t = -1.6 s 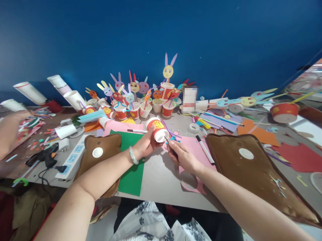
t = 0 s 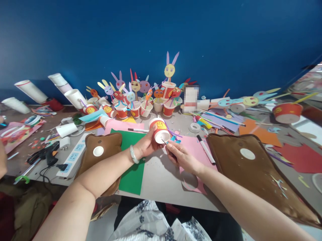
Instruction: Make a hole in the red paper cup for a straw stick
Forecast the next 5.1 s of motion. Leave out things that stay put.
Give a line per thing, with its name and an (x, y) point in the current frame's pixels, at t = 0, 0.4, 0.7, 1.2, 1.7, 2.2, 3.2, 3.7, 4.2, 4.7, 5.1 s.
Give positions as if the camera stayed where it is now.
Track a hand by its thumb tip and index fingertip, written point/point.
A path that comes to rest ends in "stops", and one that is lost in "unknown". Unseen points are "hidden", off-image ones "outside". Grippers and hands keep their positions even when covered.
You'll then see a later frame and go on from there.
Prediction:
red paper cup: (159, 131) (159, 130) (163, 134) (165, 136) (164, 140) (164, 141) (164, 139) (161, 134) stops
small black thread snips: (170, 149) (171, 143) (179, 143) (180, 141) (181, 141) (178, 146) (179, 141) (176, 138) (176, 142) stops
left hand: (157, 123)/(166, 132) (156, 123)/(164, 131) (162, 128)/(168, 134) (166, 135)/(163, 124) (172, 149)/(167, 134) (170, 153)/(171, 133) (170, 149)/(170, 131) (168, 141)/(164, 127) (166, 139)/(162, 125) stops
right hand: (167, 143)/(171, 155) (168, 144)/(172, 150) (170, 144)/(177, 142) (176, 143)/(180, 144) (174, 142)/(179, 145) (167, 147)/(174, 148) (171, 141)/(177, 143) (174, 141)/(175, 141) (173, 143)/(172, 140) stops

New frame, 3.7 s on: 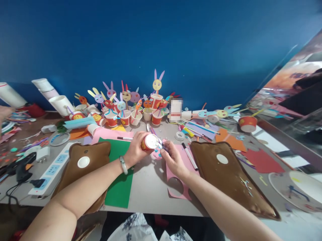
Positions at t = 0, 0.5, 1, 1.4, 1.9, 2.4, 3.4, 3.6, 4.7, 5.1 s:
small black thread snips: (163, 145) (162, 149) (163, 149) (162, 150) (159, 150) (160, 150) (158, 150) (158, 150) (165, 150) (165, 151)
left hand: (156, 149)/(152, 135) (154, 147)/(150, 134) (154, 147)/(150, 134) (153, 147)/(150, 133) (149, 143)/(150, 133) (154, 152)/(151, 134) (150, 143)/(151, 134) (152, 146)/(151, 134) (157, 155)/(152, 139) (156, 159)/(154, 142)
right hand: (161, 149)/(162, 149) (160, 151)/(159, 148) (160, 152)/(160, 147) (159, 152)/(159, 148) (157, 151)/(158, 150) (158, 151)/(159, 151) (156, 154)/(158, 154) (157, 153)/(158, 154) (162, 152)/(163, 150) (164, 152)/(164, 151)

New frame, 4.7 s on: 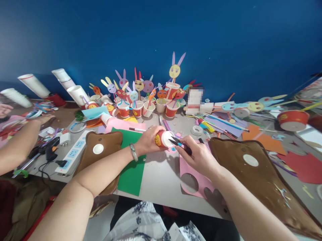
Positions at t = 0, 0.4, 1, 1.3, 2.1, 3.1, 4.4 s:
red paper cup: (164, 139) (164, 141) (164, 145) (163, 147) (160, 162) (165, 141) (165, 139)
small black thread snips: (181, 145) (181, 146) (180, 149) (180, 150) (179, 161) (185, 142) (179, 146)
left hand: (171, 149)/(166, 132) (170, 153)/(168, 135) (165, 159)/(171, 140) (163, 163)/(171, 144) (154, 171)/(170, 162) (169, 156)/(171, 136) (168, 148)/(169, 130)
right hand: (177, 146)/(179, 144) (179, 147)/(179, 146) (179, 151)/(178, 150) (179, 153)/(178, 152) (180, 164)/(180, 166) (185, 146)/(188, 147) (174, 147)/(178, 148)

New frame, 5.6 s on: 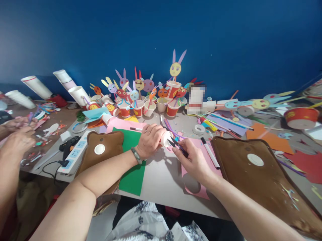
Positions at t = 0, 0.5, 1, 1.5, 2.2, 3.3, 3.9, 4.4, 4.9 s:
left hand: (168, 144)/(167, 130) (168, 146)/(167, 130) (169, 146)/(167, 130) (170, 147)/(167, 130) (173, 149)/(166, 132) (172, 152)/(171, 134) (171, 149)/(171, 131) (168, 151)/(173, 131) (165, 154)/(171, 134)
right hand: (173, 147)/(181, 151) (173, 148)/(179, 152) (174, 147)/(179, 153) (174, 148)/(180, 154) (177, 148)/(181, 151) (179, 149)/(185, 152) (180, 148)/(183, 151) (180, 149)/(185, 152) (179, 151)/(185, 154)

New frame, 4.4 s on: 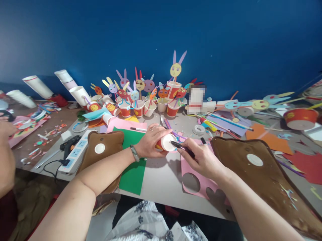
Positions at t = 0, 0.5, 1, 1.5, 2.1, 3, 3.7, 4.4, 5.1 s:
red paper cup: (166, 142) (164, 143) (165, 144) (164, 144) (164, 144) (167, 144) (165, 145) (173, 146) (173, 143)
small black thread snips: (182, 147) (181, 149) (181, 149) (181, 149) (181, 149) (181, 148) (181, 149) (188, 138) (185, 141)
left hand: (168, 151)/(173, 130) (165, 154)/(171, 134) (165, 154)/(171, 136) (165, 154)/(170, 137) (166, 155)/(170, 135) (170, 155)/(175, 134) (174, 158)/(174, 132) (172, 155)/(179, 134) (171, 153)/(176, 131)
right hand: (180, 149)/(184, 152) (180, 151)/(185, 154) (180, 151)/(185, 154) (180, 151)/(186, 155) (180, 151)/(185, 155) (175, 150)/(177, 144) (175, 150)/(171, 140) (180, 141)/(180, 136) (178, 147)/(181, 139)

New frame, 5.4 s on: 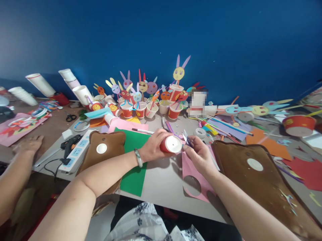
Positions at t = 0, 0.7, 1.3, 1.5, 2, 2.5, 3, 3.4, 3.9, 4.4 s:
small black thread snips: (188, 141) (180, 148) (179, 148) (180, 148) (179, 149) (179, 149) (180, 149) (181, 150) (181, 150) (184, 148)
left hand: (177, 156)/(174, 134) (171, 146)/(171, 129) (171, 146)/(169, 131) (171, 147)/(170, 131) (172, 148)/(169, 131) stops
right hand: (184, 144)/(185, 143) (175, 149)/(177, 152) (174, 150)/(179, 154) (174, 150)/(179, 154) (176, 150)/(181, 156) (176, 150)/(179, 155) (176, 151)/(180, 156) (177, 151)/(180, 156) (178, 151)/(180, 156) (181, 150)/(181, 152)

